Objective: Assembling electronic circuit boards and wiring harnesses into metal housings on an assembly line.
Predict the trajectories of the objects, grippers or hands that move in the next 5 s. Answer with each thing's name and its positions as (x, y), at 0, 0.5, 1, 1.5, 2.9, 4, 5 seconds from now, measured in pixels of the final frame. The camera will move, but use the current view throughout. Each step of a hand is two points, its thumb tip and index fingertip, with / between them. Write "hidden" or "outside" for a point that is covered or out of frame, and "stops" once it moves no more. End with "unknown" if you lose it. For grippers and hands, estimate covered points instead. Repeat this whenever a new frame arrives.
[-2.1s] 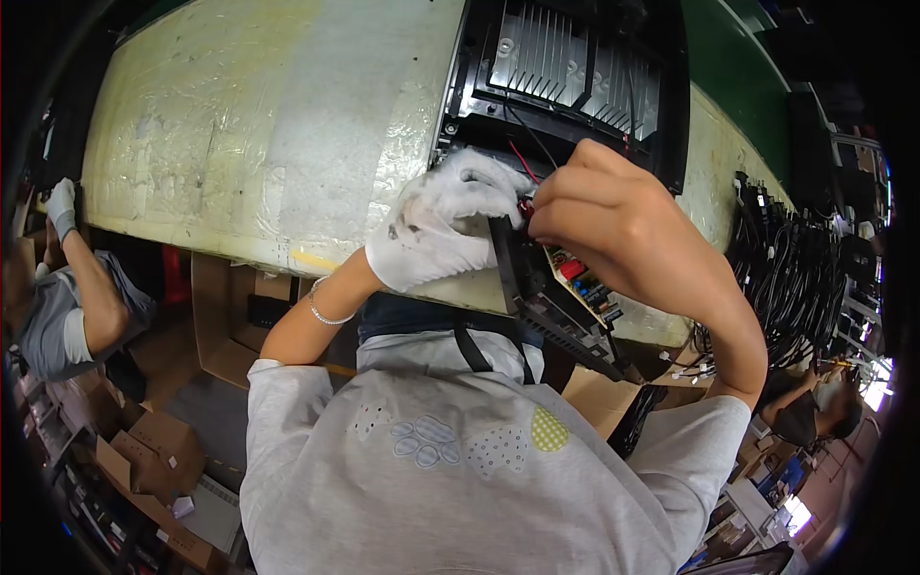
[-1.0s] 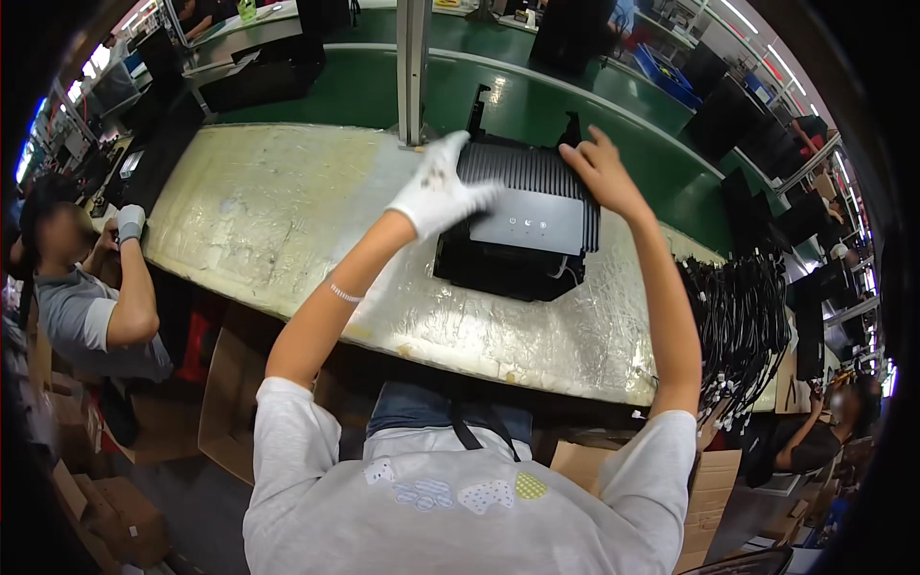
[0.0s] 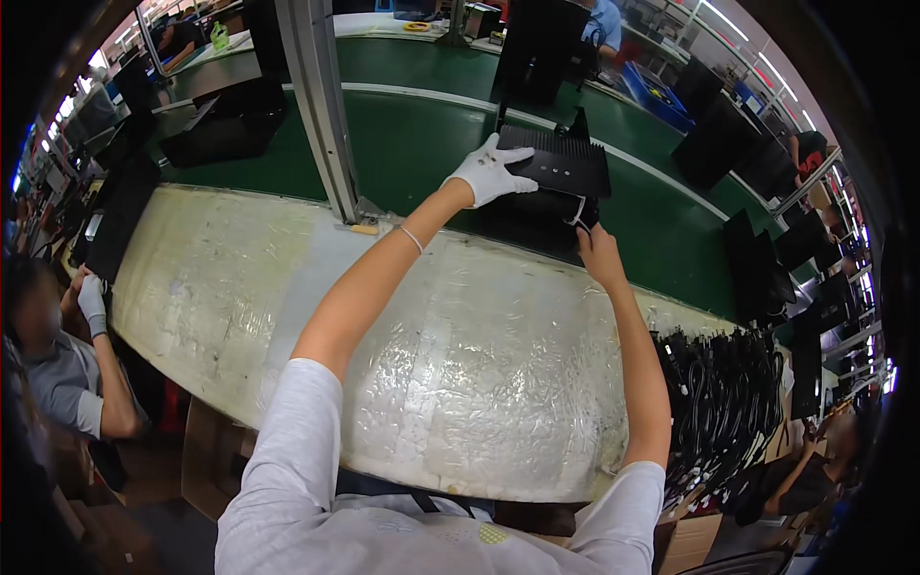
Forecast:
black housing with heat sinks: (535, 201) (505, 273) stops
black ribbed cover with circuit board: (553, 164) (516, 243) stops
black housing with heat sinks: (118, 216) (118, 216) (118, 216) (118, 216) (118, 216) (403, 372) (445, 315)
black ribbed cover with circuit board: hidden hidden hidden hidden (33, 351) (410, 421) (433, 454)
left hand: (531, 201)/(529, 153) (462, 281)/(446, 244) (451, 266)/(443, 237) (456, 258)/(441, 228) (133, 474)/(141, 418) (389, 387)/(351, 350) (367, 509)/(370, 461)
right hand: (575, 231)/(587, 233) (509, 269)/(526, 233) (460, 263)/(465, 246) (463, 263)/(464, 245) (288, 349)/(293, 297) (463, 491)/(457, 467) (693, 423)/(717, 422)

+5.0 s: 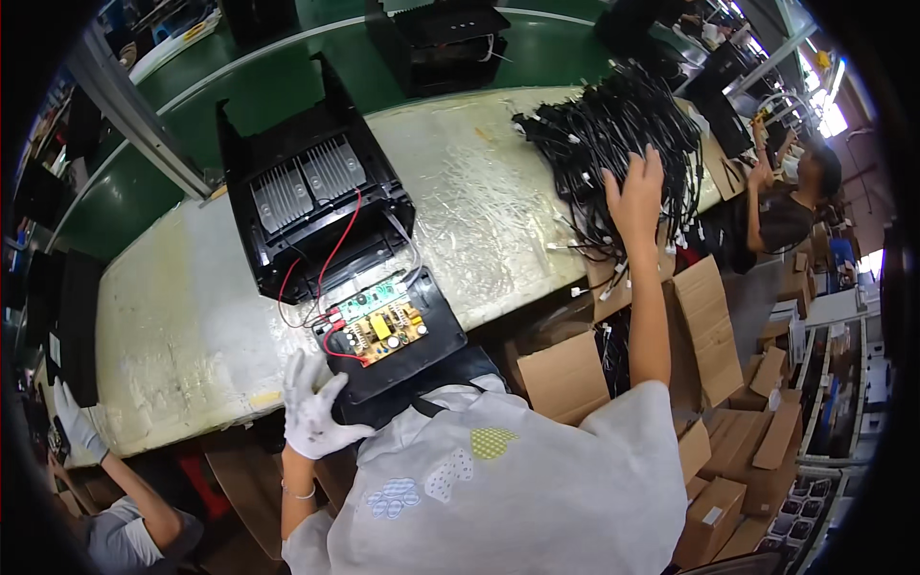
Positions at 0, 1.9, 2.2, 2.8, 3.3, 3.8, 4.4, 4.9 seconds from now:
bundled black power cord: hidden (394, 152) (318, 149) (293, 200) (365, 139) (379, 132) (344, 175) (349, 189)
left hand: (374, 427)/(341, 377) (365, 154)/(415, 154) (201, 164)/(239, 137) (134, 180)/(157, 157) (193, 137)/(227, 130) (220, 138)/(253, 135) (327, 129)/(313, 124) (381, 271)/(393, 263)
right hand: (611, 169)/(633, 156) (470, 232)/(493, 179) (412, 239)/(358, 271) (411, 291)/(405, 289) (410, 288)/(410, 287) (415, 283)/(415, 282) (453, 232)/(447, 222) (450, 225)/(447, 213)

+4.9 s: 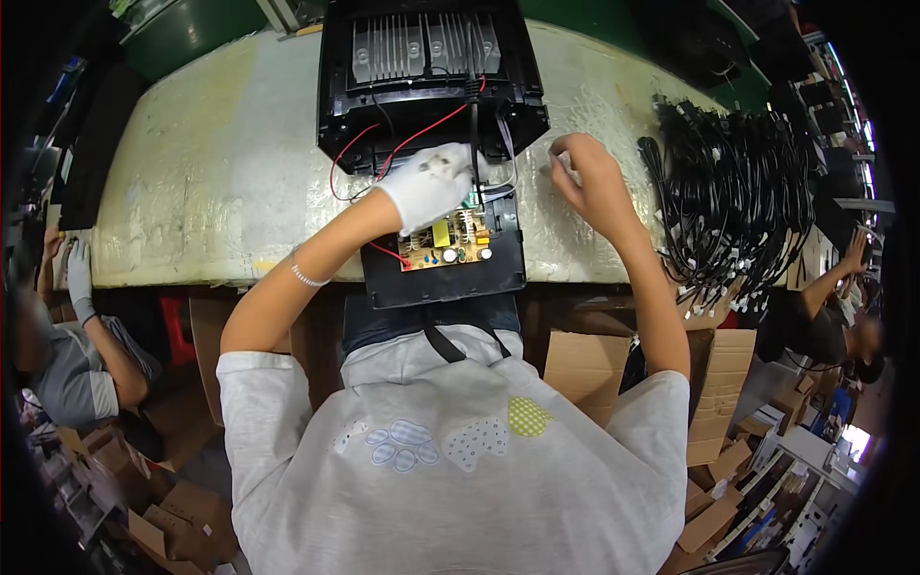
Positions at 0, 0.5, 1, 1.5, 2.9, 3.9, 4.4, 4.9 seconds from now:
black ribbed cover with circuit board: (443, 247) (443, 247) (443, 247) (443, 247) (443, 247) (443, 247) (443, 247) (463, 249)
white cable tie: (555, 155) (517, 179) (520, 179) (476, 165) (518, 177) (518, 164) hidden hidden
left hand: (462, 176)/(478, 174) (493, 181)/(497, 171) (473, 168)/(473, 166) (464, 175)/(460, 169) (486, 185)/(509, 170) (512, 168)/(483, 150) (452, 296)/(430, 270) (421, 320)/(431, 315)
right hand: (557, 164)/(559, 151) (516, 182)/(515, 186) (532, 179)/(536, 173) (503, 194)/(500, 190) (515, 189)/(516, 177) (524, 167)/(523, 167) (546, 193)/(561, 166) (402, 167)/(381, 162)

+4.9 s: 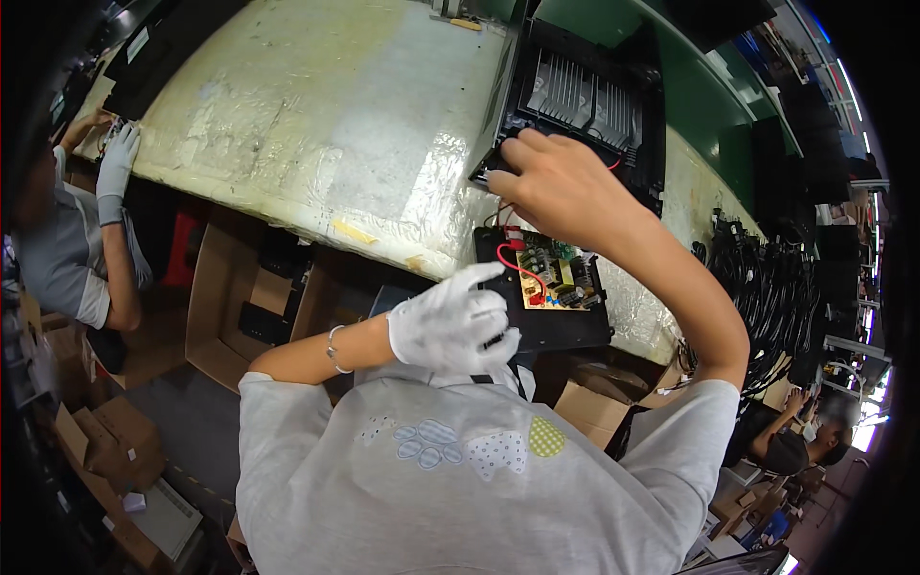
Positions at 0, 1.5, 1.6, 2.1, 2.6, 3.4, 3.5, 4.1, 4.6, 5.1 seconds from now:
black housing with heat sinks: (582, 108) (582, 108) (582, 108) (582, 108) (582, 108) (582, 108) (582, 108) (582, 108) (582, 108) (661, 60)
black ribbed cover with circuit board: (546, 287) (592, 236) (588, 242) (588, 234) (587, 243) (583, 246) (584, 245) (624, 179) (755, 71) (759, 22)
left hand: (488, 337)/(503, 336) (537, 250)/(535, 218) (537, 252)/(533, 221) (534, 253)/(538, 222) (533, 254)/(539, 217) (540, 250)/(539, 213) (537, 247)/(540, 211) (551, 191)/(543, 150) (565, 152)/(548, 58) (640, 50)/(625, 9)
right hand: (524, 196)/(510, 184) (596, 210)/(567, 178) (591, 198)/(561, 168) (590, 196)/(573, 178) (586, 224)/(573, 204) (591, 232)/(577, 208) (597, 231)/(578, 209) (667, 233)/(708, 224) (684, 125)/(689, 92) (651, 121)/(649, 112)

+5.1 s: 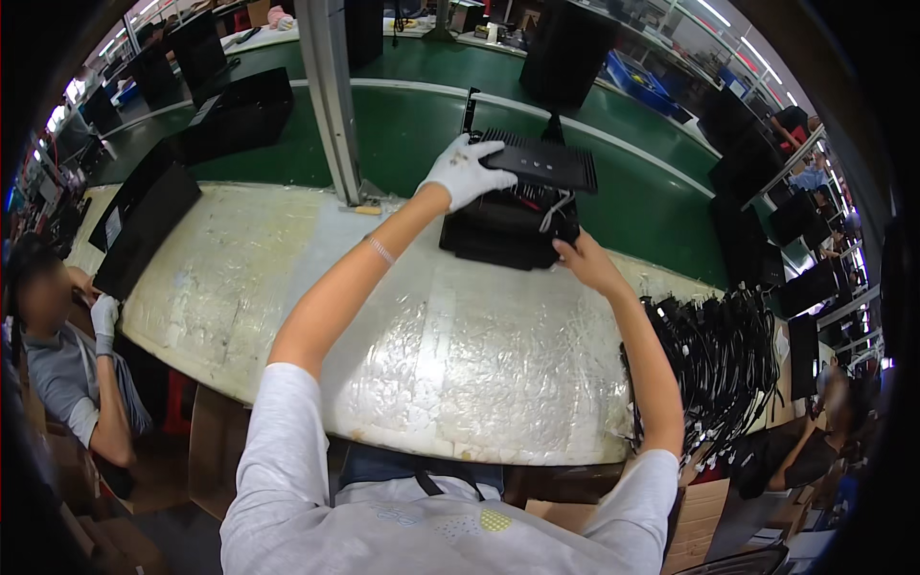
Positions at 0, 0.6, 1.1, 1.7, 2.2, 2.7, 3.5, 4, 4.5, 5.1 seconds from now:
black ribbed cover with circuit board: (535, 161) (524, 178) stops
black housing with heat sinks: (144, 218) (144, 218) (144, 218) (144, 218) (144, 218) (144, 218) (144, 218) (144, 218) (144, 218) (215, 305)
black ribbed cover with circuit board: hidden hidden hidden hidden hidden hidden hidden (90, 298) (90, 298) (187, 265)
left hand: (515, 189)/(499, 146) (453, 264)/(436, 230) (450, 255)/(440, 228) (456, 247)/(441, 220) unknown
right hand: (552, 245)/(552, 235) (489, 254)/(502, 253) (462, 245)/(464, 227) (464, 245)/(466, 227) (465, 246)/(467, 227) (465, 248)/(466, 229) (465, 246)/(465, 230) (465, 247)/(467, 231) (470, 248)/(472, 227) (264, 327)/(258, 272)

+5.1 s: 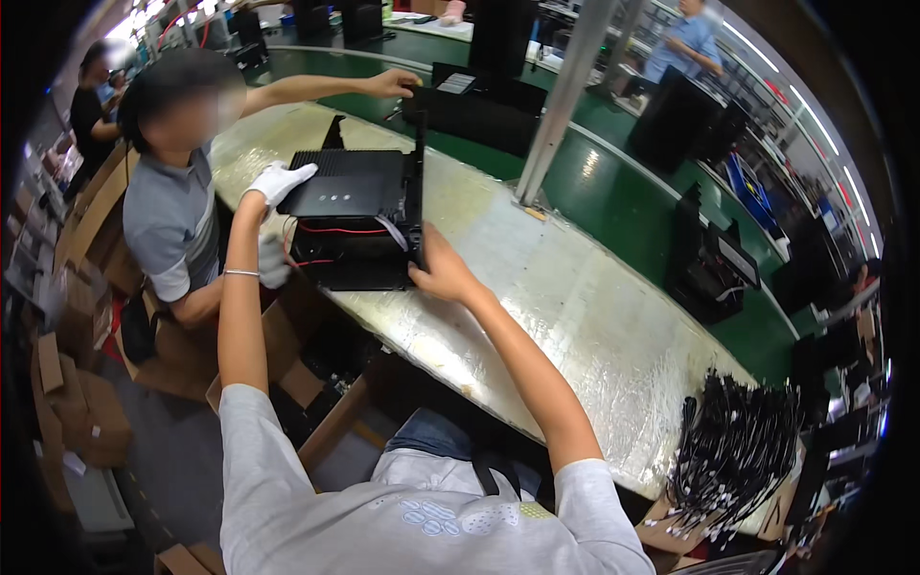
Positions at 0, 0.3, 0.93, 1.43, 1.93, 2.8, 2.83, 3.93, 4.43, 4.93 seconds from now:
black housing with heat sinks: (359, 230) (407, 271) (623, 339) stops
black ribbed cover with circuit board: (342, 184) (361, 246) (592, 271) (557, 419) (542, 414) stops
bundled black power cord: hidden hidden (690, 421) (690, 421) (688, 428) (664, 309) (656, 303) (631, 313) (638, 320) (637, 319)
left hand: (316, 170)/(286, 173) (334, 221)/(333, 211) (580, 225)/(548, 208) (506, 401)/(516, 394) (483, 441)/(502, 394) (680, 250)/(689, 279) (667, 233)/(677, 262) (660, 257)/(668, 279) (665, 275)/(665, 289) (659, 285)/(641, 271)
right hand: (412, 266)/(425, 219) (452, 339)/(467, 284) (645, 346)/(646, 316) (608, 438)/(613, 417) (689, 441)/(697, 440) (668, 403)/(628, 407) (660, 401)/(621, 405) (582, 402)/(583, 401) (581, 408)/(584, 406) (600, 412)/(602, 406)

